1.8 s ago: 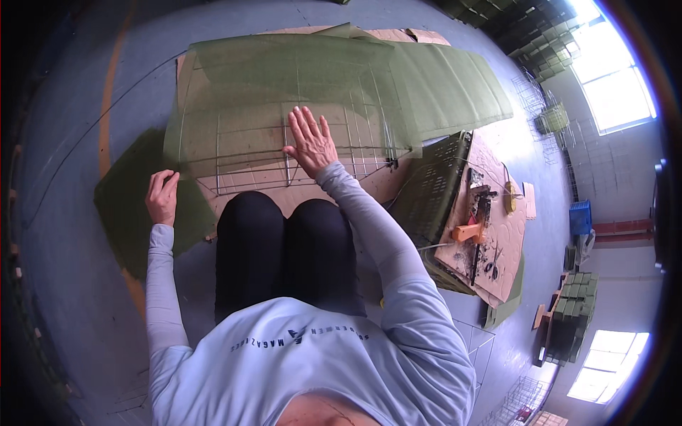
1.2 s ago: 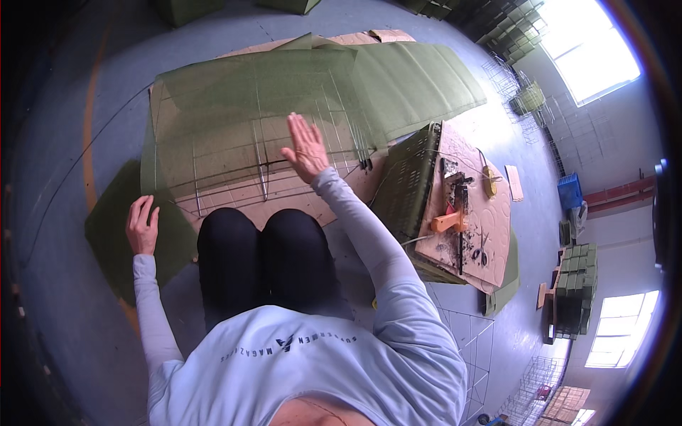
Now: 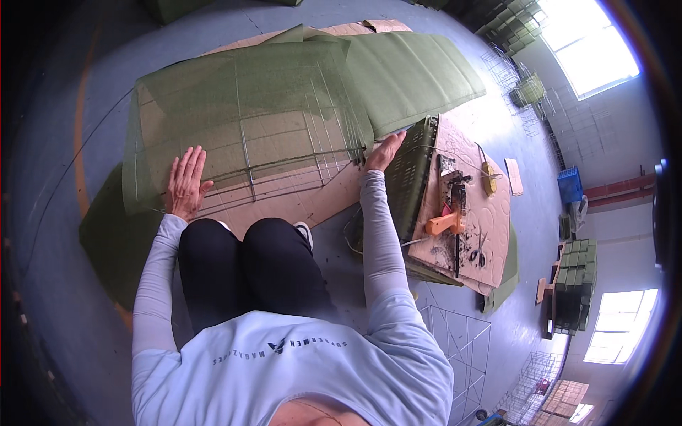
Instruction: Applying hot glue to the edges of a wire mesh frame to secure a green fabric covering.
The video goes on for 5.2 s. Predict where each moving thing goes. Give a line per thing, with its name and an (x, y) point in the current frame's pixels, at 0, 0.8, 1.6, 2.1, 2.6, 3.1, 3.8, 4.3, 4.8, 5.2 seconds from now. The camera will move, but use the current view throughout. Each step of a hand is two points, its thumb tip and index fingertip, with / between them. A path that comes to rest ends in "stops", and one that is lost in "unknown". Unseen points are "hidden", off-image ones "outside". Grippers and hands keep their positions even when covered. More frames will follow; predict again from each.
green mesh fabric sheet: (247, 115) (236, 118) (233, 119) (235, 118) (252, 116) (227, 122) hidden hidden hidden (234, 120)
orange hot glue gun: (452, 215) (452, 215) (452, 215) (452, 215) (452, 215) (444, 207) (362, 192) (351, 194) (319, 195) (289, 197)
right hand: (383, 130)/(396, 125) (335, 128)/(361, 109) (268, 144)/(294, 106) (234, 159)/(251, 120) (260, 154)/(279, 119) (435, 208)/(440, 223) (343, 210)/(351, 209) (337, 201)/(342, 205) (303, 216)/(310, 217) (280, 225)/(294, 222)

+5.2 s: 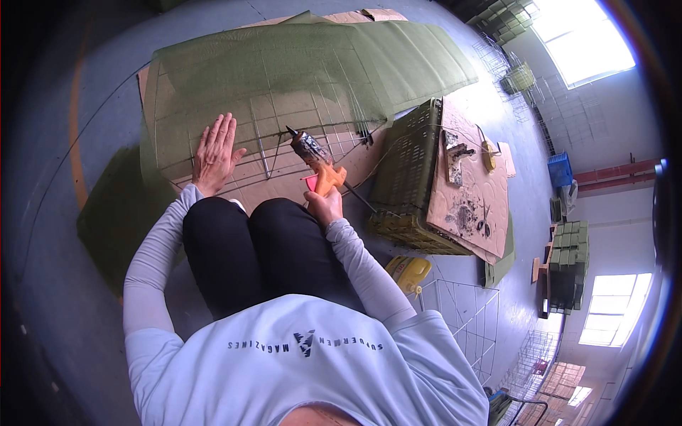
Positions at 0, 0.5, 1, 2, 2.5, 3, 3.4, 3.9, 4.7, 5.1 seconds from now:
green mesh fabric sheet: (264, 91) (265, 90) (265, 90) (264, 92) (259, 86) (250, 66) (242, 66) (236, 66) stops
wire mesh frame: (260, 115) (260, 115) (260, 115) (260, 115) (256, 110) (251, 94) stops
orange hot glue gun: (320, 166) (347, 163) (386, 158) (393, 160) (389, 125) (402, 81) (374, 109) (357, 75) (250, 196) (238, 185)
right hand: (309, 194)/(321, 192) (329, 183)/(333, 184) (368, 168)/(370, 170) (372, 164)/(372, 163) (374, 123)/(375, 123) (377, 92)/(391, 88) (377, 124)/(368, 103) (347, 98)/(339, 73) (254, 217)/(254, 202) (240, 206)/(242, 192)

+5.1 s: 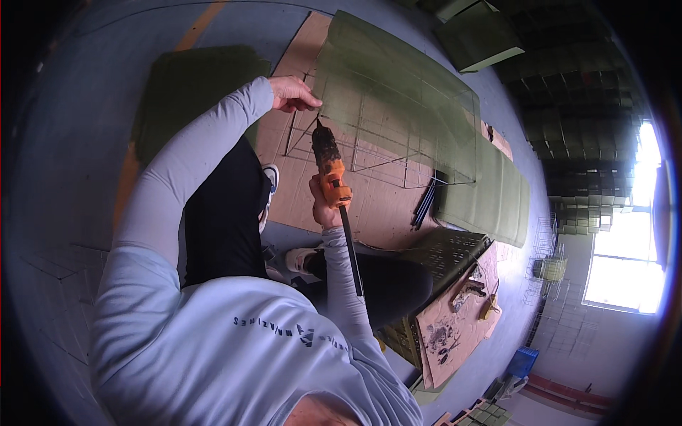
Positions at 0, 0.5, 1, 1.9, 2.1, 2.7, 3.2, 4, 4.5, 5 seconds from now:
orange hot glue gun: (331, 170) (334, 161) (337, 162) (339, 164) (339, 165) (335, 163) (343, 165) (348, 168) (357, 174) (347, 169)
left hand: (321, 105)/(312, 103) (330, 99)/(324, 98) (331, 99)/(325, 97) unknown
right hand: (310, 184)/(320, 177) (311, 178)/(319, 175) (316, 176)/(320, 172) (316, 179)/(320, 174) (320, 176)/(321, 172) (316, 176)/(318, 173) (324, 178)/(324, 176) (328, 179)/(327, 179) (337, 179)/(339, 177) (329, 179)/(327, 180)

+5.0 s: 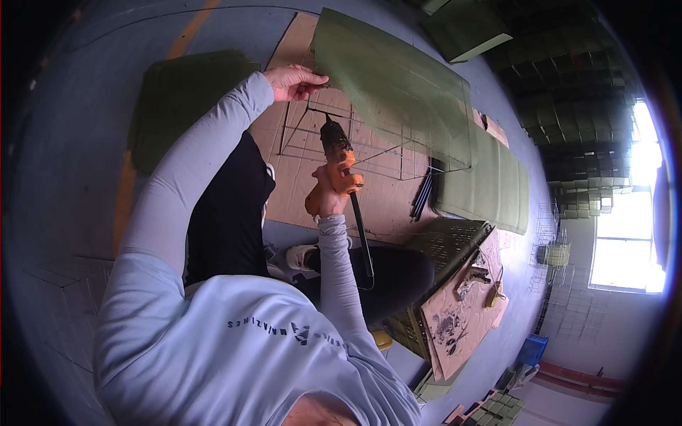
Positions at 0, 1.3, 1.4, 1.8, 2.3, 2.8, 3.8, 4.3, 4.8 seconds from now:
orange hot glue gun: (339, 162) (394, 175) (396, 176) (404, 179) (406, 181) (406, 181) (404, 181) (400, 179) (398, 178)
left hand: (325, 80)/(321, 81) (333, 68)/(330, 72) (333, 67)/(331, 71) (339, 62)/(338, 68) (343, 62)/(342, 66) stops
right hand: (321, 173)/(320, 174) (376, 174)/(379, 173) (378, 174)/(381, 173) (387, 174)/(387, 175) (388, 175)/(386, 177) (388, 175)/(386, 176) (386, 175)/(384, 177) (381, 177)/(384, 175) (379, 176)/(382, 174)

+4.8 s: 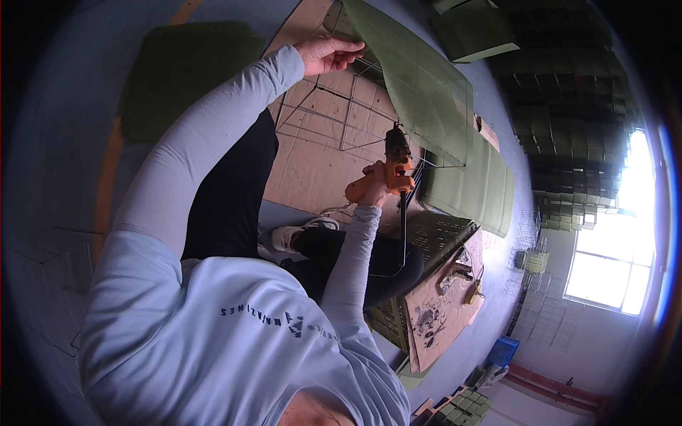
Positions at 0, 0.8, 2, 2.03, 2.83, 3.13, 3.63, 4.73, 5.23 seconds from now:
orange hot glue gun: (395, 168) (396, 167) (396, 166) (396, 166) (385, 164) (383, 162) (380, 161) (365, 155) (360, 151)
right hand: (377, 164)/(380, 163) (376, 164)/(380, 163) (376, 161)/(375, 161) (377, 160)/(376, 161) (367, 161)/(367, 161) (364, 160)/(367, 159) (360, 159)/(362, 159) (346, 154)/(349, 155) (340, 153)/(343, 153)

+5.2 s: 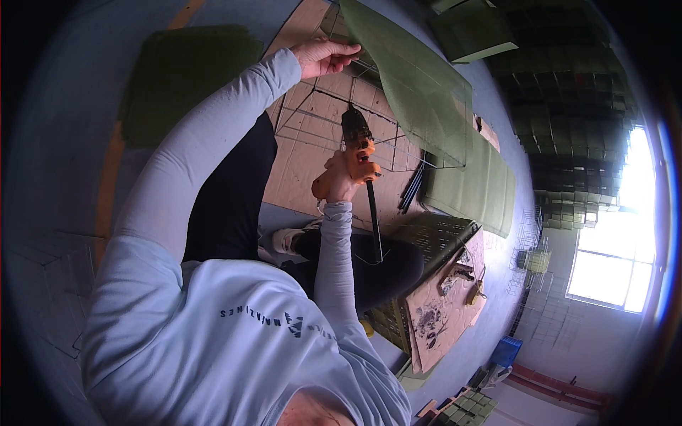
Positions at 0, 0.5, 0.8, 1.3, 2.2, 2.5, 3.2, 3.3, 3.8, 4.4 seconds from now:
green mesh fabric sheet: (417, 78) (418, 78) (416, 79) (417, 79) (418, 79) (416, 78) (411, 78) (407, 77) (400, 72) (402, 83)
orange hot glue gun: (358, 152) (360, 155) (363, 154) (365, 153) (344, 147) (338, 144) (381, 169) (403, 180) (439, 180) (421, 180)
left hand: (355, 48)/(356, 52) (356, 48)/(357, 52) (355, 48)/(356, 52) (355, 49)/(356, 52) (357, 49)/(356, 53) (355, 49)/(356, 52) (349, 51)/(349, 54) (345, 52)/(343, 55) (314, 70)/(310, 73) (300, 85)/(291, 90)
right hand: (338, 155)/(341, 155) (340, 155)/(344, 156) (342, 153)/(346, 153) (344, 153)/(346, 155) (325, 149)/(325, 151) (318, 149)/(318, 151) (363, 174)/(359, 176) (385, 186)/(378, 188) (450, 188)/(434, 168) (426, 184)/(415, 171)

